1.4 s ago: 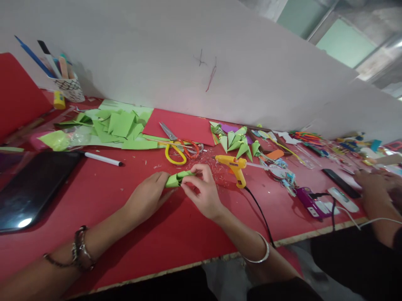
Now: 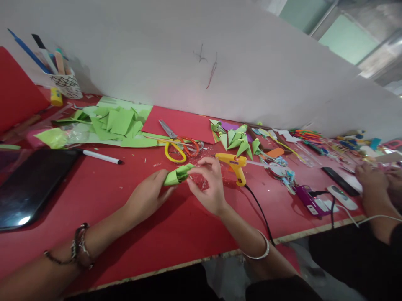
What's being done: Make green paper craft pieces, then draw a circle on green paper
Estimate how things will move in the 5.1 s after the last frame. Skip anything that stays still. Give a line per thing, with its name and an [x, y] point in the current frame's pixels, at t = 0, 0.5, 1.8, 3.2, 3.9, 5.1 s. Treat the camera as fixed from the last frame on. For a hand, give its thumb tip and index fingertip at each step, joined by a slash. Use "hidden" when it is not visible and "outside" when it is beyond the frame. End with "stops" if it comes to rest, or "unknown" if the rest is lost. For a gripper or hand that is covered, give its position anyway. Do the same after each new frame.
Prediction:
green paper cone: [176, 176] [171, 180] [173, 184] [191, 173] [180, 182] [183, 188]
left hand: [174, 185]/[169, 185] [167, 186]/[166, 185] [171, 189]/[170, 185] [177, 188]/[177, 173] [172, 184]/[178, 176] [169, 188]/[178, 185]
right hand: [190, 178]/[187, 175] [185, 182]/[182, 183] [183, 185]/[181, 178] [185, 182]/[183, 176] [177, 191]/[180, 179] [174, 197]/[177, 190]

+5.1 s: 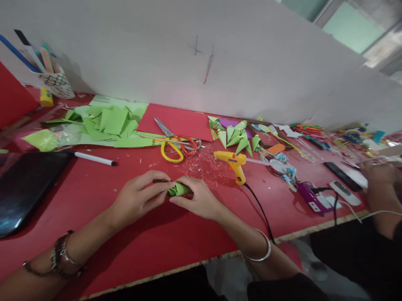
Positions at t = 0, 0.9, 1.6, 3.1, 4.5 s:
left hand: [164, 190]/[174, 187] [162, 191]/[175, 186] [163, 181]/[170, 185] [169, 183]/[171, 183] [176, 206]/[179, 182]
right hand: [169, 200]/[173, 192] [170, 196]/[175, 189] [168, 199]/[174, 188] [168, 205]/[174, 191] [166, 210]/[165, 195]

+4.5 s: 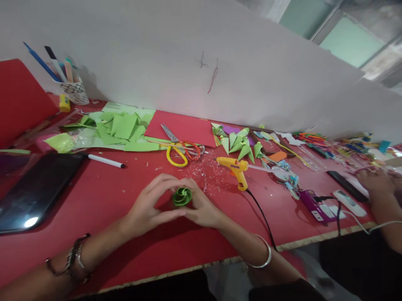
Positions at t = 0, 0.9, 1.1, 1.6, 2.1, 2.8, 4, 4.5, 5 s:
green paper cone: [182, 196] [171, 199] [172, 200] [171, 206] [171, 205] [171, 185] stops
left hand: [181, 207]/[185, 185] [181, 203]/[173, 201] [182, 205]/[173, 204] [184, 210]/[173, 210] [185, 208]/[183, 205] [167, 193]/[172, 186] unknown
right hand: [172, 211]/[171, 197] [176, 211]/[173, 191] [174, 211]/[169, 195] [181, 213]/[168, 204] [177, 209]/[170, 200] [185, 187]/[183, 183] [187, 185]/[184, 185] [187, 186]/[183, 187] [189, 182]/[185, 183]

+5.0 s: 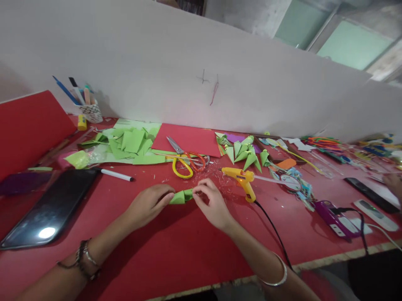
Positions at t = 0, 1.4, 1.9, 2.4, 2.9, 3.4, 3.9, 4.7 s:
green paper cone: [180, 197] [173, 182] stops
small plastic bag of yellow clay: [82, 159] [94, 145] [172, 182] [184, 197] [185, 194] [185, 204] [180, 208] [184, 211]
left hand: [173, 194]/[174, 197] [108, 152]/[103, 138] [173, 189]/[175, 172] [183, 201]/[190, 183] [180, 184]/[180, 192] [181, 191]/[178, 205] [180, 191]/[180, 204] [183, 194]/[189, 188]
right hand: [195, 195]/[191, 195] [194, 195]/[187, 195] [193, 202]/[188, 187] [191, 198]/[181, 199] [193, 195]/[185, 186] [189, 201]/[185, 196] [185, 208]/[179, 197] [181, 214]/[181, 213]

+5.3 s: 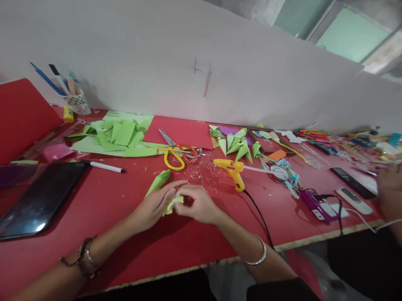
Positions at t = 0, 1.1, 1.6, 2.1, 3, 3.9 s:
small plastic bag of yellow clay: [173, 204] [166, 194] stops
small piece of yellow clay: hidden [194, 181] [189, 183] [182, 183] stops
left hand: [176, 191]/[186, 182] [163, 181]/[172, 176] [165, 184]/[174, 180] stops
right hand: [177, 205]/[178, 208] [186, 183]/[189, 183] [184, 184]/[182, 184] [184, 188]/[183, 181] [183, 187]/[188, 185] [184, 186]/[182, 178]

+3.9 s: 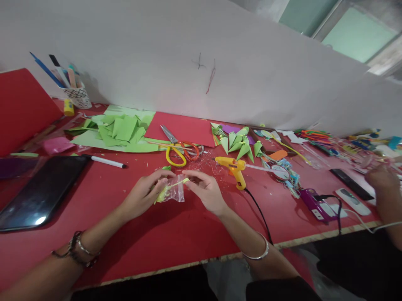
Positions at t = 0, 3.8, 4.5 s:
small plastic bag of yellow clay: [168, 192] [143, 161] [143, 161]
small piece of yellow clay: [186, 180] hidden [154, 237]
right hand: [186, 183]/[184, 174] [144, 268]/[146, 218] [151, 239]/[144, 231]

